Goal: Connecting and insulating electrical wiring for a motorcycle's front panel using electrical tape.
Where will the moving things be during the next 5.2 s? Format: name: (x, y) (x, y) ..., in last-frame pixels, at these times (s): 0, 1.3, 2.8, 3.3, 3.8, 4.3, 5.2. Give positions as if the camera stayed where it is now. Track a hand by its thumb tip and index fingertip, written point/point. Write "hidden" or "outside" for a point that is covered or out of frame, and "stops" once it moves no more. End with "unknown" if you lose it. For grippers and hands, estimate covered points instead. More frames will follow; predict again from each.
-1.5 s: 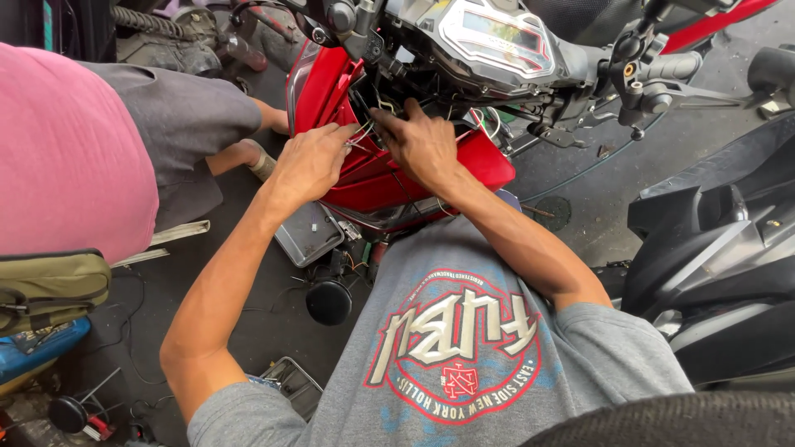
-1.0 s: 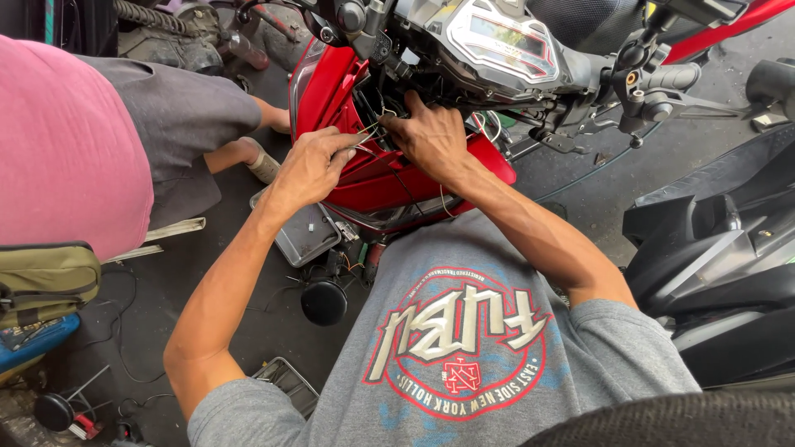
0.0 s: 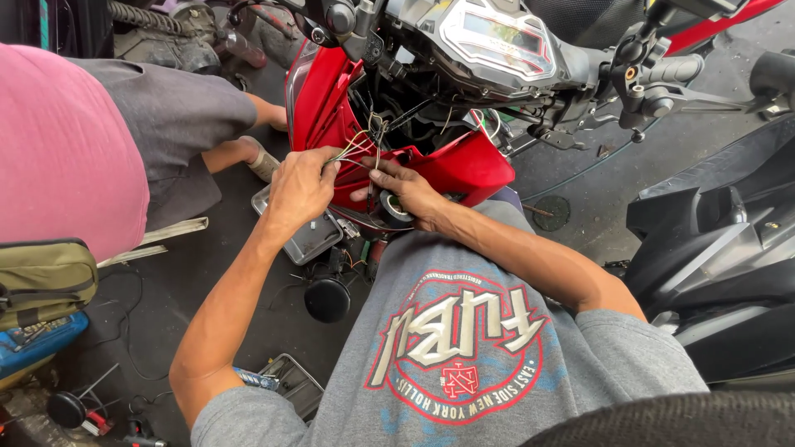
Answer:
black electrical tape roll: (395, 207) (399, 207) hidden (489, 225) hidden hidden hidden
wire bundle with blue connector: (353, 148) (366, 136) (377, 132) (372, 130) (371, 129) (377, 126) (372, 134)
left hand: (337, 163)/(343, 153) (359, 147)/(362, 138) (382, 137)/(374, 146) (372, 134)/(368, 141) (374, 133)/(368, 141) (381, 134)/(379, 133) (369, 143)/(372, 139)
right hand: (370, 176)/(362, 162) (378, 171)/(382, 156) (405, 180)/(381, 153) (464, 191)/(461, 185) (416, 167)/(424, 143) (390, 140)/(390, 129) (383, 159)/(380, 143)

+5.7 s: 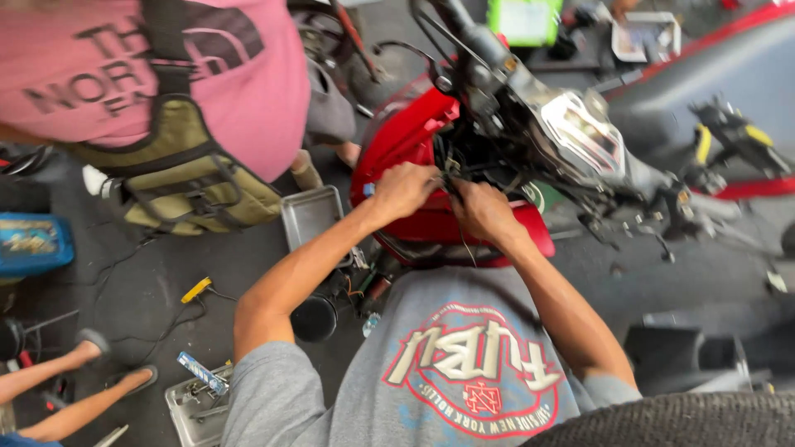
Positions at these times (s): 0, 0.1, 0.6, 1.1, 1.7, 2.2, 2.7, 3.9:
left hand: (439, 180)/(439, 181) (436, 181)/(435, 180) (437, 190)/(445, 171) (440, 182)/(442, 176) (441, 188)/(444, 183) (443, 182)/(443, 182) (460, 172)/(452, 178) (448, 177)/(447, 180)
right hand: (450, 196)/(450, 184) (448, 195)/(448, 183) (449, 196)/(449, 183) (450, 196)/(450, 186) (450, 201)/(449, 188) (450, 203)/(452, 183) (462, 199)/(462, 195) (550, 319)/(558, 317)

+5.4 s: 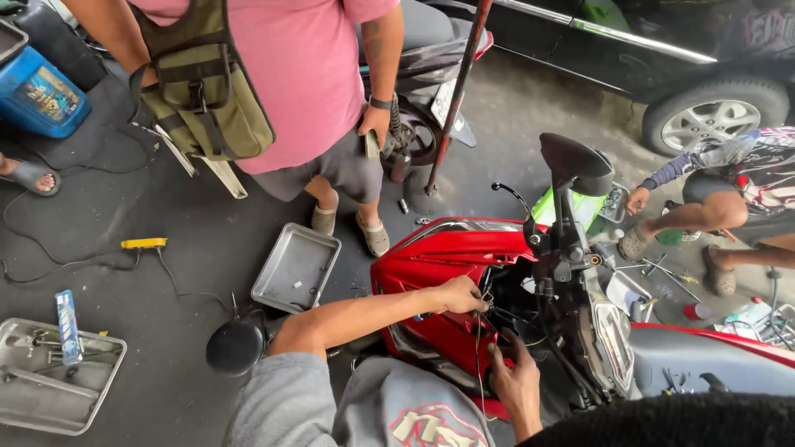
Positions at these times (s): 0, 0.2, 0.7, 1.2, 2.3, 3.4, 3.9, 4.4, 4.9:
black electrical tape roll: (506, 353) (506, 355) (533, 430) (540, 405) hidden (481, 334) hidden hidden hidden
left hand: (488, 308)/(478, 310) (489, 312)/(487, 310) (489, 319)/(485, 314) (487, 307)/(481, 307) (475, 298)/(480, 301) (477, 302)/(480, 301) stops
right hand: (492, 345)/(503, 330) (494, 346)/(496, 335) (523, 413)/(526, 407) (524, 388)/(548, 374) (479, 315)/(487, 313) (470, 323)/(481, 307) (460, 331)/(471, 310) (480, 327)/(497, 316) (478, 319)/(496, 299)

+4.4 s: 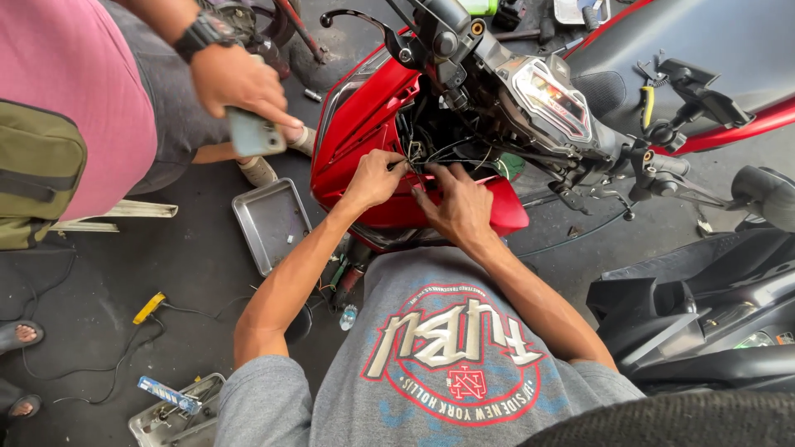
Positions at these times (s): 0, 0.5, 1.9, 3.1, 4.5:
black electrical tape roll: hidden hidden hidden (552, 244) (401, 213)
wire bundle with blue connector: (409, 163) (408, 162) (397, 175) (396, 177) (388, 184)
left hand: (406, 164)/(411, 161) (405, 167)/(412, 163) (386, 187)/(389, 179) (382, 193)/(390, 182) (388, 210)/(389, 199)
right hand: (416, 192)/(427, 167) (414, 182)/(419, 146) (413, 188)/(424, 151) (571, 229)/(646, 222) (412, 224)/(427, 172)

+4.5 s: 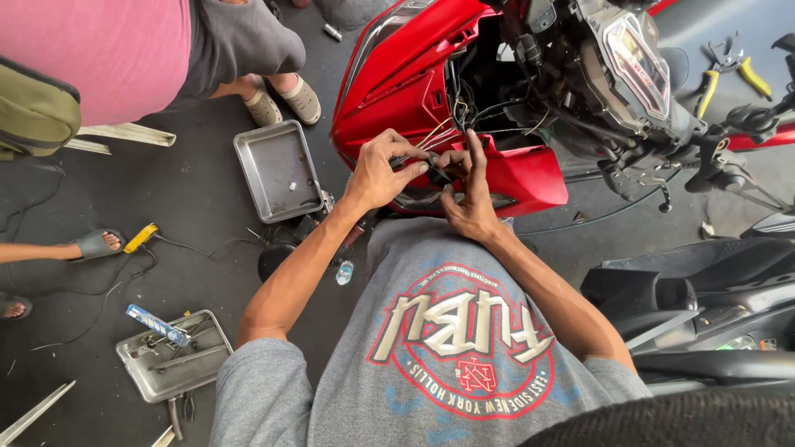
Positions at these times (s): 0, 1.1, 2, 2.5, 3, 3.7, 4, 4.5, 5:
black electrical tape roll: (439, 173) (434, 174) (410, 127) (438, 173) (428, 166) (424, 112) (426, 154) (449, 166) (435, 108)
wire bundle with blue connector: (429, 139) (437, 141) (441, 136) (446, 134) (451, 135) (446, 127) (442, 131) (456, 128) (451, 127)
left hand: (424, 167)/(428, 155) (413, 166)/(414, 142) (417, 153)/(425, 148) (413, 156)/(413, 151) (412, 155)/(410, 149) (424, 148)/(418, 145) (418, 145)/(416, 142) (425, 145)/(429, 142) (432, 143)/(429, 140)
right hand: (446, 187)/(476, 131) (439, 175)/(443, 166) (418, 146)/(417, 141) (435, 147)/(440, 114) (464, 147)/(448, 108) (433, 140)/(427, 118) (429, 156)/(443, 113) (437, 140)/(437, 130) (441, 131)/(438, 120)

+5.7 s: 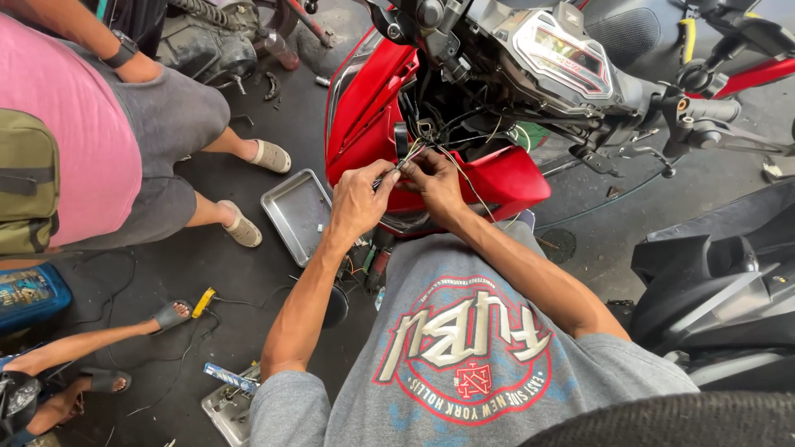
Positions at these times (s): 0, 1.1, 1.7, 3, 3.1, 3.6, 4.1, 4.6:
black electrical tape roll: (401, 139) (409, 173) (400, 140) (410, 125) (409, 125) (406, 120) (405, 113) (418, 152)
wire bundle with blue connector: (410, 155) (401, 153) (411, 143) (417, 142) (405, 148) (419, 136) (418, 130) (418, 127)
left hand: (396, 173)/(397, 173) (389, 172)/(395, 168) (387, 164)/(395, 149) (410, 158)/(407, 155) (399, 154)/(401, 152) (405, 130)/(405, 127) (414, 140)/(414, 141) (404, 130)/(411, 126)
right hand: (399, 162)/(401, 153) (436, 127)/(414, 125) (403, 151)/(405, 147) (418, 141)/(413, 136) (442, 133)/(421, 135) (409, 141)/(407, 137) (419, 132)/(416, 129) (412, 134)/(413, 124)

